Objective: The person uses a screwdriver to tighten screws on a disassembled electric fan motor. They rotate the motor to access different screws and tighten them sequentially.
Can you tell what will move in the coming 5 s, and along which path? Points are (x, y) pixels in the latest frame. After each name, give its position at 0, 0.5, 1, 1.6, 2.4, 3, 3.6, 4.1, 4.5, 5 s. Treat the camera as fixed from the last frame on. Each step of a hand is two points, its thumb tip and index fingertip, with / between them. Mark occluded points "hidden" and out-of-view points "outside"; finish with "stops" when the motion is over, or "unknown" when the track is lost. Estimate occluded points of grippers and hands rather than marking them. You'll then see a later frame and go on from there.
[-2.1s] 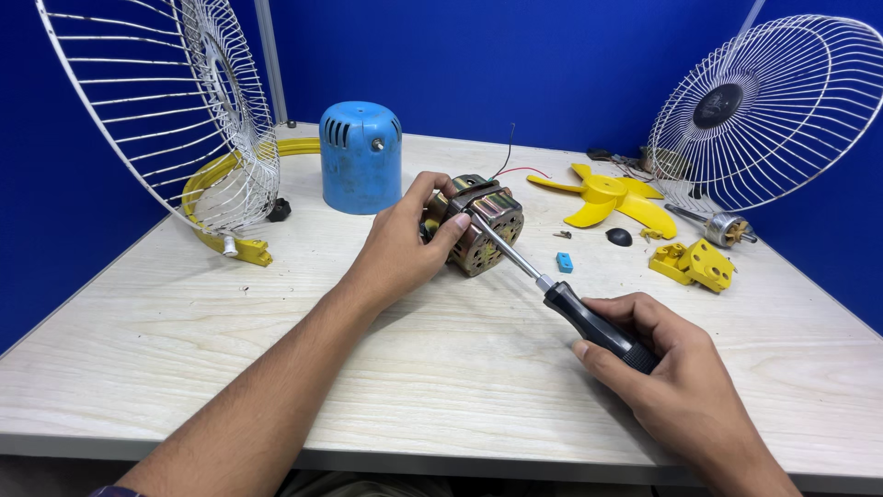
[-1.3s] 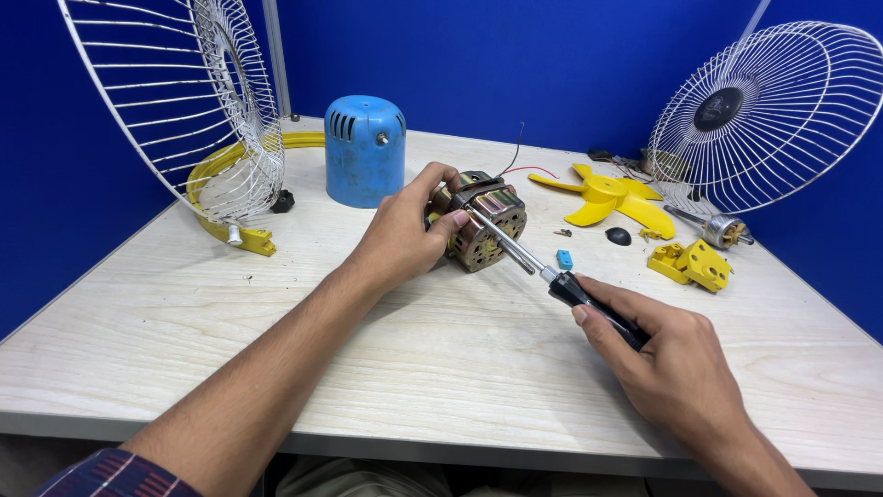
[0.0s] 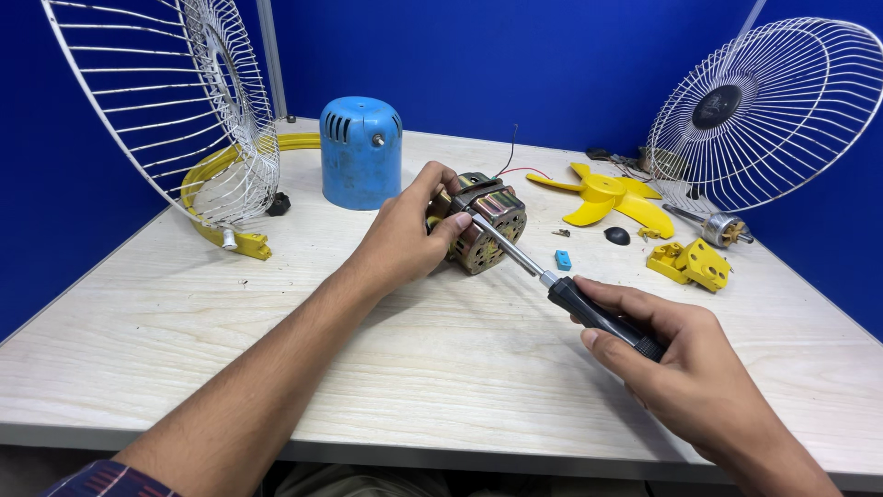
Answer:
metal fan motor: (479, 224) (479, 224) (481, 223) (482, 224) (482, 225) (482, 224) (516, 241) (500, 230) stops
black-handled screwdriver: (568, 294) (568, 296) (573, 291) (573, 294) (565, 307) (578, 278) (627, 302) (580, 245) (610, 261) (548, 203)
left hand: (465, 220)/(460, 195) (464, 220)/(458, 196) (466, 223)/(461, 197) (469, 223)/(453, 208) (471, 224)/(462, 201) (467, 224)/(463, 200) (492, 233)/(501, 203) (503, 236)/(485, 206) (487, 215)/(484, 207) (489, 220)/(486, 209)
right hand: (583, 340)/(586, 301) (581, 344)/(577, 292) (585, 340)/(585, 299) (591, 327)/(600, 303) (560, 330)/(573, 329) (591, 313)/(586, 273) (635, 329)/(632, 317) (573, 263)/(579, 239) (593, 263)/(593, 269) (514, 219)/(517, 198)

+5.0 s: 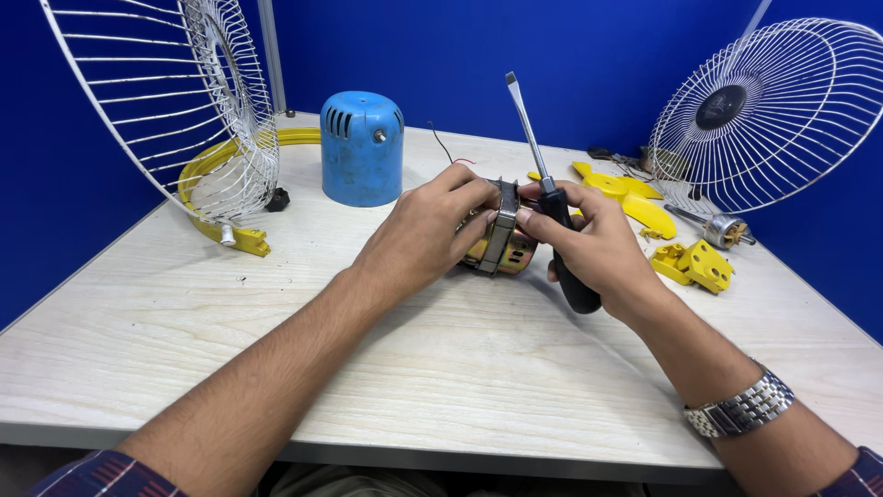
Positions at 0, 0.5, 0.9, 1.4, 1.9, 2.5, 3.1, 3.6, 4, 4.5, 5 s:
metal fan motor: (499, 229) (506, 228) (506, 226) (505, 232) (506, 227) (509, 221) (507, 222) (482, 217) (495, 212) stops
black-handled screwdriver: (553, 203) (589, 193) (571, 226) hidden hidden (632, 262) (632, 262) (632, 262) (578, 217) (605, 309) (579, 305)
left hand: (493, 220)/(490, 208) (496, 227)/(491, 212) (499, 220)/(500, 211) (497, 218)/(501, 209) (502, 216)/(501, 203) (507, 214)/(505, 190) (502, 215)/(497, 197) (463, 201)/(473, 190) (515, 242)/(476, 186) (501, 231)/(481, 194) (498, 233)/(483, 191)
right hand: (519, 219)/(522, 197) (576, 191)/(574, 201) (569, 241)/(567, 215) (529, 223)/(521, 194) (509, 247)/(519, 218) (511, 240)/(521, 214) (513, 235)/(519, 218) (576, 189)/(580, 182) (564, 224)/(578, 215) (600, 283)/(574, 282) (577, 277)/(533, 273)

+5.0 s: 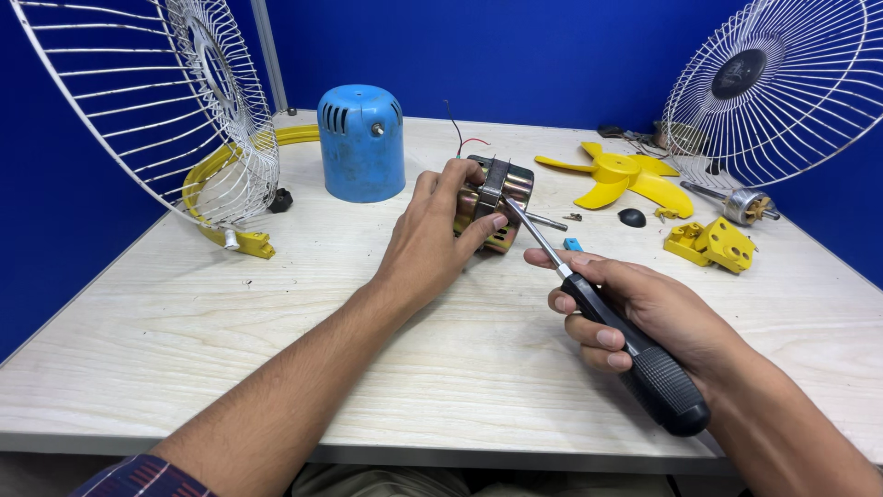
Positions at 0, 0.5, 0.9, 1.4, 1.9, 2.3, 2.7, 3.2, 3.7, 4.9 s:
black-handled screwdriver: (582, 291) (578, 290) (577, 293) (585, 290) (583, 240) (630, 216) (584, 223) (623, 236) stops
left hand: (499, 221)/(481, 178) (497, 219)/(477, 183) (494, 220)/(478, 184) (488, 216)/(474, 183) (484, 214)/(472, 181) (493, 214)/(479, 176) (516, 225)/(494, 175) (491, 200)/(489, 184) (491, 179)/(485, 179) (493, 197)/(488, 186)
right hand: (582, 261)/(536, 259) (571, 258)/(540, 259) (566, 260)/(534, 263) (561, 272)/(545, 277) (575, 261)/(556, 218) (611, 229)/(605, 200) (574, 237)/(563, 208) (506, 221)/(522, 180) (508, 220)/(524, 195) (515, 218)/(525, 196)

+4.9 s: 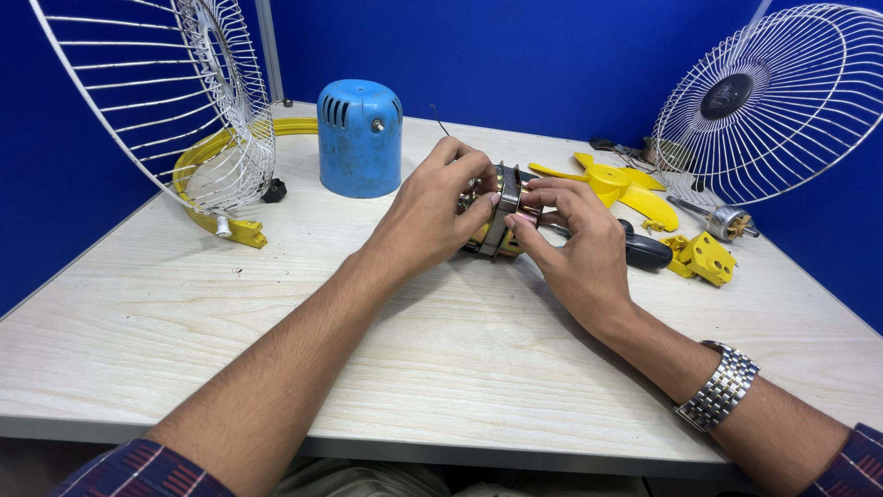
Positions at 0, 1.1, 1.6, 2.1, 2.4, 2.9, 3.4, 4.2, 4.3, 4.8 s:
right hand: (513, 222)/(523, 200) (518, 218)/(526, 203) (520, 216)/(527, 201) (520, 215)/(527, 201) (520, 216)/(528, 203) (520, 216)/(527, 203) (515, 218)/(523, 206) (518, 219)/(527, 199) (523, 215)/(525, 196) (527, 207)/(526, 200)

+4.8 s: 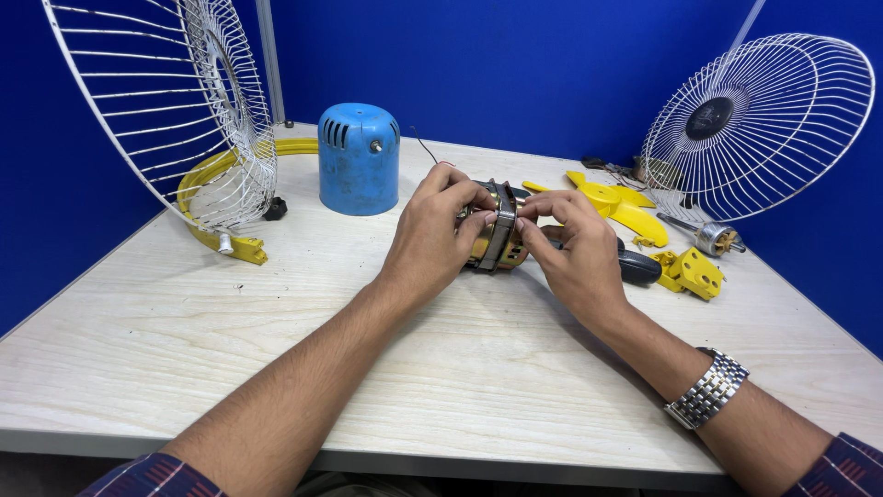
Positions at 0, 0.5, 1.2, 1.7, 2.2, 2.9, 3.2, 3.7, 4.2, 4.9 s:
metal fan motor: (498, 226) (498, 226) (496, 227) (497, 225) (497, 224) (494, 220) (484, 220) stops
black-handled screwdriver: (618, 262) (618, 262) (618, 262) (618, 262) (618, 262) (651, 206) (649, 241) (619, 254) (605, 258) (600, 269)
left hand: (491, 217)/(486, 213) (492, 217)/(488, 210) (492, 217)/(487, 213) (491, 216)/(486, 212) (489, 215)/(484, 211) (479, 210)/(481, 205) (464, 202)/(467, 200) (464, 204)/(471, 204) (459, 195)/(467, 189) (458, 200)/(466, 195)
right hand: (522, 224)/(521, 217) (522, 227)/(522, 216) (520, 224)/(520, 218) (518, 229)/(517, 215) (567, 204)/(566, 187) (696, 227)/(689, 241) (699, 259)/(683, 267) (661, 272)/(648, 270) (638, 274)/(631, 280) (632, 305)/(636, 285)

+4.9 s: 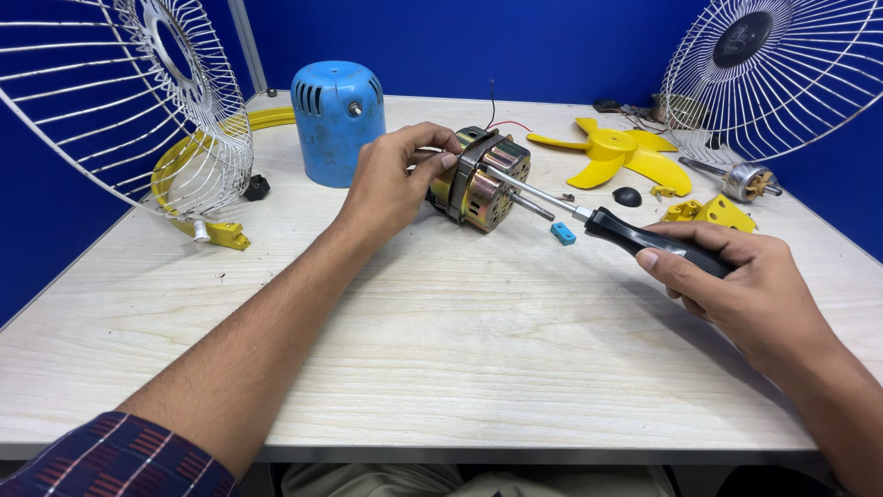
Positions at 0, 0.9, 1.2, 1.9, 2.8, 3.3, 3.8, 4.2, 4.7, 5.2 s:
right hand: (643, 261)/(647, 239) (669, 257)/(692, 224) (682, 252)/(698, 219) (702, 233)/(709, 206) (686, 243)/(700, 222) (675, 253)/(677, 239) (669, 257)/(684, 233) (688, 242)/(674, 235) (683, 251)/(677, 242) (686, 254)/(666, 260)

